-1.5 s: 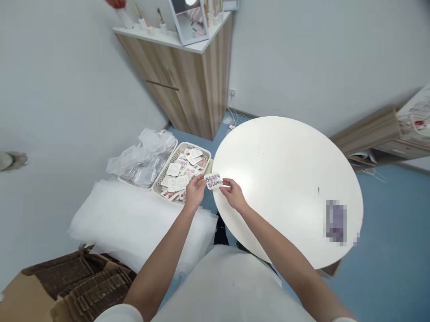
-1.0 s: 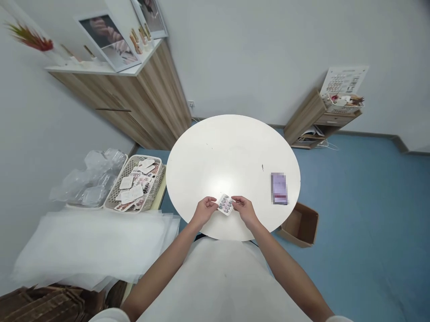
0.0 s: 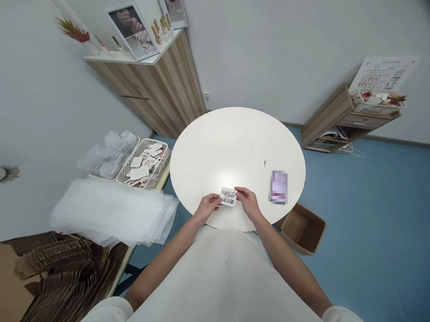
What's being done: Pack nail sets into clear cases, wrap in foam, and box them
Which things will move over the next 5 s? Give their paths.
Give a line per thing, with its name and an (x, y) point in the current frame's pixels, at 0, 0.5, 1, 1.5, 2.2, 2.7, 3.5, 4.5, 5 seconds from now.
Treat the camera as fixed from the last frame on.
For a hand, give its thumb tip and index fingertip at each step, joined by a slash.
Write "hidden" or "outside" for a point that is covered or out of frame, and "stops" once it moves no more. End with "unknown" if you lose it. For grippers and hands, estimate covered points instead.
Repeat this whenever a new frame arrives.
white card of press-on nails: (228, 197) (214, 195) (203, 182) (191, 180) (189, 177) (184, 169) (183, 166) stops
left hand: (223, 199)/(222, 200) (209, 190)/(210, 188) (196, 187)/(196, 180) (188, 186)/(187, 178) (182, 190)/(186, 182) (179, 182)/(181, 173) (179, 180)/(179, 170) (143, 194)/(140, 188) (108, 174)/(100, 170)
right hand: (237, 193)/(234, 189) (221, 196)/(222, 187) (208, 184)/(211, 182) (193, 186)/(198, 178) (189, 191)/(190, 184) (184, 183)/(185, 177) (182, 182)/(184, 173) (162, 189)/(160, 180) (118, 173)/(119, 165)

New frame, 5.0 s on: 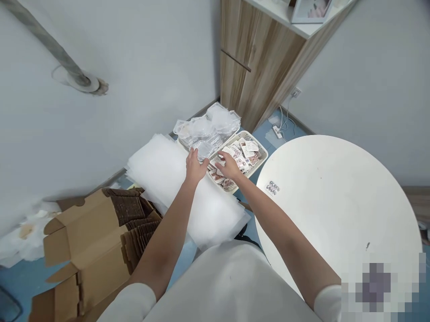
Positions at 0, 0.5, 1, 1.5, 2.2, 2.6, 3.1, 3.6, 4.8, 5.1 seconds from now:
clear hinged plastic case: (204, 150) (206, 150) (259, 185) (327, 275) (336, 280) (333, 277) (344, 280) (352, 284) (321, 264) (316, 259)
left hand: (207, 159)/(199, 148) (203, 157)/(199, 147) (252, 186)/(246, 178) (328, 270)/(320, 257) (340, 291)/(327, 275) (323, 292)/(336, 261) (339, 295)/(340, 262) (344, 299)/(345, 265) (310, 280)/(308, 264) (305, 270)/(302, 253)
right hand: (216, 163)/(217, 152) (209, 158)/(213, 146) (267, 194)/(270, 183) (346, 285)/(338, 273) (354, 296)/(349, 277) (350, 289)/(343, 272) (348, 304)/(356, 280) (361, 310)/(365, 287) (344, 291)/(330, 271) (327, 289)/(322, 271)

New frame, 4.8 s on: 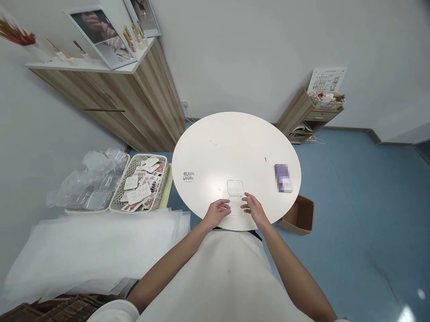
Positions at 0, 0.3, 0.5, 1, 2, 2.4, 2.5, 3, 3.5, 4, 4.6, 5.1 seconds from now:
white card of press-on nails: (189, 176) (189, 176) (189, 176) (189, 176) (189, 176) (189, 176) (189, 176) (189, 176) (188, 177) (189, 178) (211, 188) (242, 194)
clear hinged plastic case: (235, 195) (237, 195) (238, 194) (239, 191) (240, 184) stops
left hand: (231, 211)/(230, 203) (233, 208)/(229, 200) (234, 205)/(232, 198) (236, 204)/(231, 196) (238, 201)/(231, 192) (237, 206)/(231, 197) (233, 207)/(229, 198) (190, 196)/(187, 191) (186, 183)/(182, 171) (187, 183)/(185, 172) (208, 195)/(206, 181) (239, 201)/(238, 188)
right hand: (248, 197)/(244, 194) (246, 206)/(245, 198) (246, 204)/(246, 196) (246, 203)/(246, 194) (246, 200)/(245, 192) (247, 200)/(247, 191) (247, 201)/(250, 190) (216, 196)/(215, 184) (194, 184)/(194, 173) (194, 183)/(194, 173) (216, 195)/(215, 177) (246, 201)/(245, 186)

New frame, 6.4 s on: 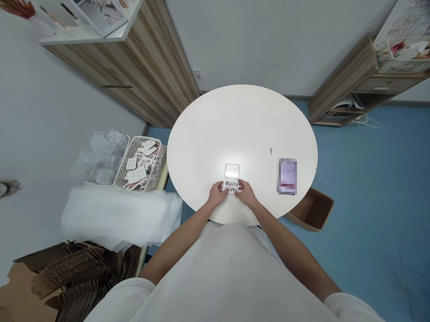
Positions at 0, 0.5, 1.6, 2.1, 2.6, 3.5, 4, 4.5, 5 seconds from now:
white card of press-on nails: (231, 186) (218, 198) (204, 203) (217, 199) (218, 196) (174, 165) (174, 160) stops
clear hinged plastic case: (232, 178) (218, 191) (205, 202) (217, 198) (218, 196) (174, 164) (174, 159) stops
left hand: (227, 190)/(224, 183) (210, 196)/(211, 194) (196, 202)/(200, 198) (210, 205)/(214, 198) (212, 204)/(211, 194) (174, 171)/(174, 166) (172, 168)/(172, 161) (174, 175)/(169, 167) (182, 209)/(182, 203)
right hand: (236, 193)/(237, 180) (225, 201)/(227, 191) (212, 206)/(216, 194) (224, 204)/(229, 191) (224, 201)/(229, 192) (175, 170)/(183, 162) (175, 167)/(184, 158) (176, 178)/(188, 165) (192, 203)/(194, 195)

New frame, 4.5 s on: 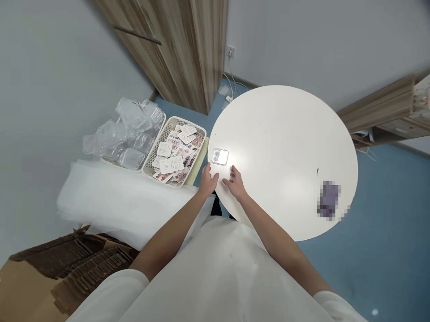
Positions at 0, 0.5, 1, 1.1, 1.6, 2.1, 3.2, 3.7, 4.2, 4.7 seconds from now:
white foam sheet: (126, 205) (126, 205) (126, 205) (126, 205) (140, 205) (139, 202) (145, 203) (180, 181) (255, 176) (260, 173)
left hand: (218, 174)/(210, 162) (227, 215)/(223, 207) (193, 237)/(188, 228) (183, 239)/(179, 230) (168, 215)/(165, 208) unknown
right hand: (224, 180)/(233, 166) (242, 212)/(239, 202) (211, 219)/(208, 210) (197, 219)/(195, 211) (172, 213)/(167, 199) (173, 224)/(156, 218) (162, 206)/(146, 204) (213, 210)/(208, 198) (289, 203)/(293, 192) (287, 202)/(292, 190)

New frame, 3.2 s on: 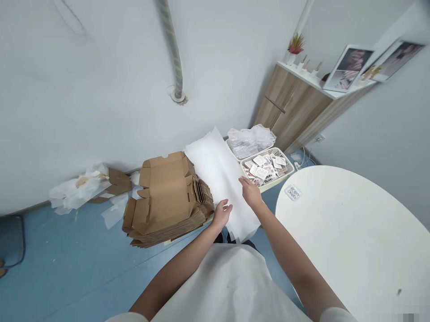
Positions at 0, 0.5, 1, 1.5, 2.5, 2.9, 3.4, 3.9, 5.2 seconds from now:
white card of press-on nails: (294, 192) (294, 192) (294, 192) (294, 192) (294, 192) (294, 191) (317, 234) (335, 269) (330, 274)
clear hinged plastic case: (294, 192) (294, 192) (294, 192) (294, 192) (294, 192) (294, 191) (317, 234) (335, 269) (330, 274)
white foam sheet: (222, 181) (251, 186) (307, 234) (308, 238) (303, 233) (303, 233) (303, 233) (303, 233) (319, 240)
left hand: (232, 204)/(229, 199) (252, 216)/(243, 205) (306, 254)/(299, 237) (308, 248)/(307, 235) (300, 240)/(303, 225) (282, 196)/(284, 186) (300, 235)/(307, 228) (315, 269)/(323, 259) (308, 258)/(305, 258)
right hand: (246, 188)/(237, 179) (288, 217)/(286, 206) (352, 283)/(358, 278) (341, 288)/(353, 281) (324, 251)/(333, 245) (289, 200)/(294, 196) (314, 249)/(321, 243) (329, 288)/(335, 276) (333, 306)/(325, 301)

